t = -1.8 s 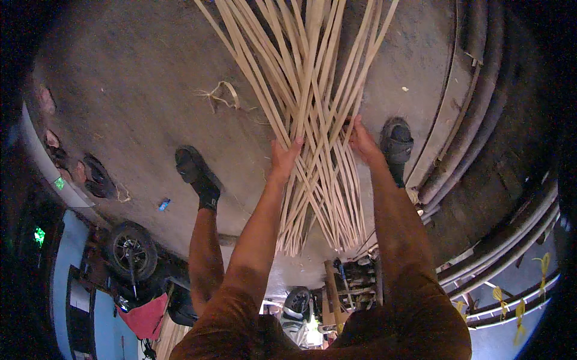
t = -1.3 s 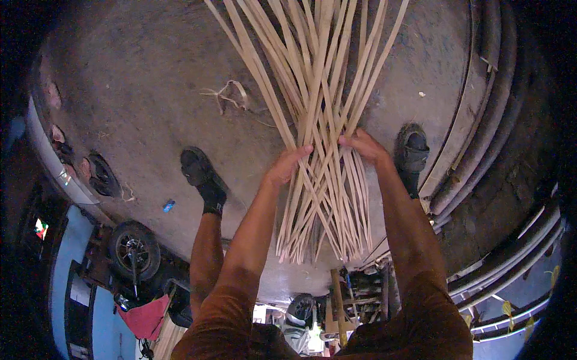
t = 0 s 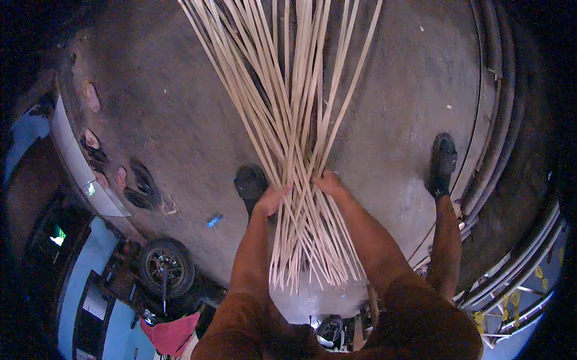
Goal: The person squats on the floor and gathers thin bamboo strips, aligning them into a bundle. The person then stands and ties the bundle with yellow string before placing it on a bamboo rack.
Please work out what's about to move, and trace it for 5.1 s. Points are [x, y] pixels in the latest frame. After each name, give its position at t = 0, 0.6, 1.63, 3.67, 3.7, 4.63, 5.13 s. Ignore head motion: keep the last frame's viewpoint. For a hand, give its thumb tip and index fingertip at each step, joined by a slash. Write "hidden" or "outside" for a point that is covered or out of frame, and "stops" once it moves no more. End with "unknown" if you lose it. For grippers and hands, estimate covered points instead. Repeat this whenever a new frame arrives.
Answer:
bundle of thin bamboo strips: [298, 153] outside stops
left hand: [293, 186]/[292, 179] [216, 245]/[212, 230] outside outside outside outside outside/[444, 357]
right hand: [308, 176]/[314, 174] [426, 203]/[425, 194] [370, 351]/[369, 348] outside outside outside outside

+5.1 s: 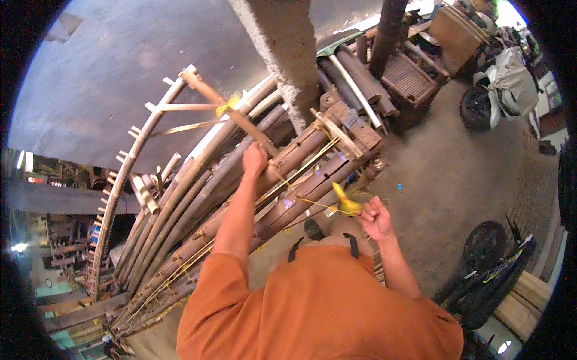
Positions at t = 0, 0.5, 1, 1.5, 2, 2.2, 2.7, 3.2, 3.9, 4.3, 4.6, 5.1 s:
yellow string with bundled ends: [302, 193] [293, 196] [288, 180] stops
yellow string with bundled ends: hidden hidden [363, 164] [363, 154] [348, 175] [351, 178] [295, 147] [339, 171] [331, 133] hidden hidden hidden
yellow string with bundled ends: hidden hidden hidden hidden hidden hidden [245, 218] [245, 218] [245, 218] [241, 213] [236, 207] [245, 221]
left hand: [260, 144]/[259, 145] [265, 143]/[262, 146] [332, 149]/[326, 145] [332, 147]/[331, 146] [328, 146]/[327, 145] [327, 146]/[327, 145] [326, 148]/[326, 147] [329, 140]/[330, 142] [234, 185]/[232, 182] [244, 216]/[244, 210] [248, 213]/[250, 210] [220, 175]/[224, 174]
right hand: [370, 202]/[370, 215] [362, 210]/[367, 216] [340, 151]/[333, 154] [400, 154]/[394, 155] [379, 208]/[377, 213] [387, 195]/[383, 200] [287, 121]/[297, 119] [352, 195]/[361, 195] [285, 248]/[283, 246] [196, 223]/[200, 225] [217, 189]/[229, 189] [262, 259]/[271, 259]

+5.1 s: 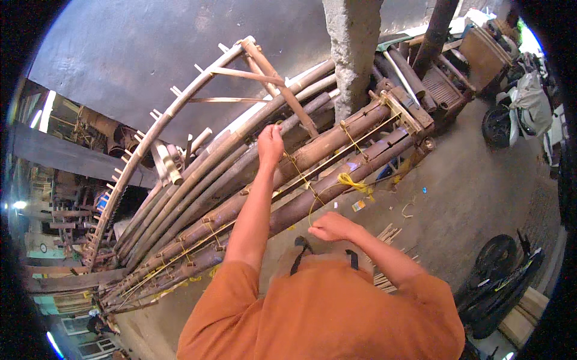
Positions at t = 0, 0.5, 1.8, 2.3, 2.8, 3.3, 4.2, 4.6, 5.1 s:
yellow string with bundled ends: [256, 213] [256, 216] [253, 202] [261, 205] [261, 205] [261, 205] [261, 205] [261, 205] hidden
yellow string with bundled ends: [215, 234] [215, 234] [215, 234] [196, 230] [219, 241] [214, 233] stops
yellow string with bundled ends: hidden [186, 250] [186, 250] [186, 250] [186, 250] [189, 254] [193, 262] [195, 247] [188, 250]
left hand: [279, 132]/[282, 134] [257, 208]/[255, 202] [227, 181]/[236, 175] [226, 229]/[225, 220] [219, 223]/[223, 223] [197, 199]/[199, 194] [194, 246]/[197, 244] [182, 213]/[186, 212] [192, 296]/[198, 297]
right hand: [313, 227]/[321, 229] [295, 229]/[282, 235] [242, 270]/[243, 265] [179, 218]/[187, 218] [226, 271]/[238, 273] [220, 277]/[221, 271] [191, 286]/[202, 287] [210, 295]/[217, 288] [201, 305]/[210, 306]

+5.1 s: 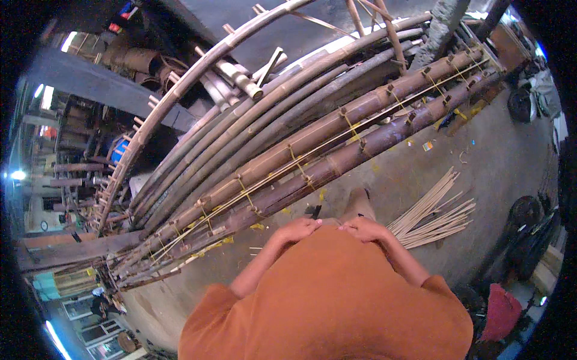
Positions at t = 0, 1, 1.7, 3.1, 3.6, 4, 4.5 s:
yellow string with bundled ends: [300, 168] [303, 168] [306, 185] [230, 198] [250, 193] [256, 188] [256, 188]
yellow string with bundled ends: [248, 196] [248, 196] [248, 196] [248, 196] [233, 208] [223, 217] [211, 227]
left hand: [319, 221]/[316, 227] [298, 170]/[294, 162] [293, 160]/[294, 159] [250, 188]/[253, 188] [238, 149]/[238, 147] [196, 236]/[195, 235] [214, 221]/[211, 211]
right hand: [341, 230]/[344, 233] [331, 179]/[323, 176] [298, 213]/[311, 216] [236, 224]/[251, 227] [261, 246]/[267, 242] [258, 254]/[261, 242] [234, 234]/[235, 232]

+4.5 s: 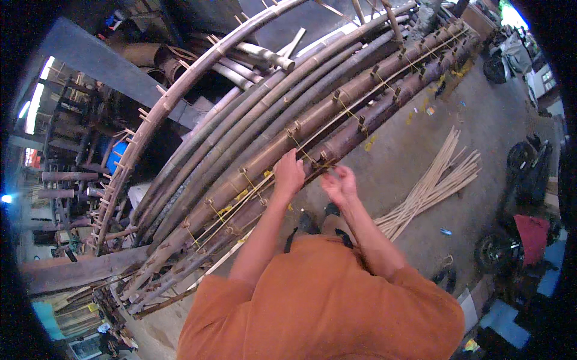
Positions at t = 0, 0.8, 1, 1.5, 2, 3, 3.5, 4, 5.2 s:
yellow string with bundled ends: hidden hidden hidden hidden hidden [228, 216] [230, 215] [179, 206] [223, 220]
left hand: [299, 161]/[293, 151] [297, 145]/[297, 146] [279, 109]/[281, 112] [249, 182]/[246, 176] [259, 182]/[260, 182] [211, 209]/[206, 209] [229, 222]/[225, 219] [224, 216]/[226, 211] [204, 242]/[202, 238]
right hand: [328, 169]/[326, 170] [317, 200]/[327, 203] [318, 203]/[326, 203] [280, 214]/[274, 216] [234, 158]/[244, 157] [277, 240]/[280, 227] [247, 236]/[247, 238] [178, 204]/[189, 202] [210, 243]/[205, 243]

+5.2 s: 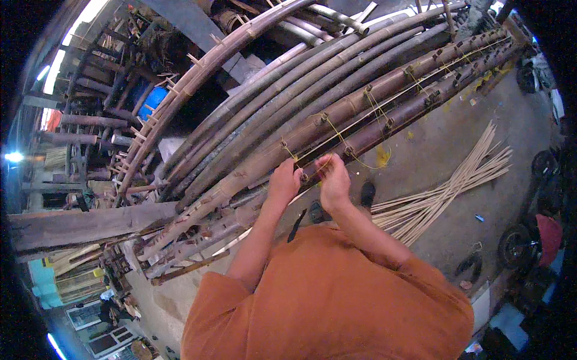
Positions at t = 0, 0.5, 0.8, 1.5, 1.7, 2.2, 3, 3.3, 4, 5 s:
yellow string with bundled ends: [341, 139] [341, 139] [336, 161] [321, 114] [354, 125] [316, 133] [311, 123] [317, 121] [336, 123] [282, 147]
yellow string with bundled ends: [299, 166] [284, 150] [314, 189] [285, 144] [289, 150] [294, 177] [297, 162] [312, 152] [311, 154] [301, 164]
left hand: [299, 170]/[294, 167] [295, 160]/[294, 163] [295, 144]/[299, 148] [249, 138]/[247, 144] [250, 138]/[245, 149] [292, 155]/[308, 135] [296, 136]/[296, 132] [298, 128]/[301, 121] [337, 130]/[340, 125] [252, 142]/[263, 149]
right hand: [317, 166]/[304, 169] [266, 141]/[273, 152] [302, 210]/[314, 211] [306, 136]/[307, 142] [297, 127]/[291, 134] [311, 168]/[305, 175] [348, 122]/[338, 125] [355, 120]/[346, 121] [370, 142]/[360, 151] [355, 148]/[351, 156]

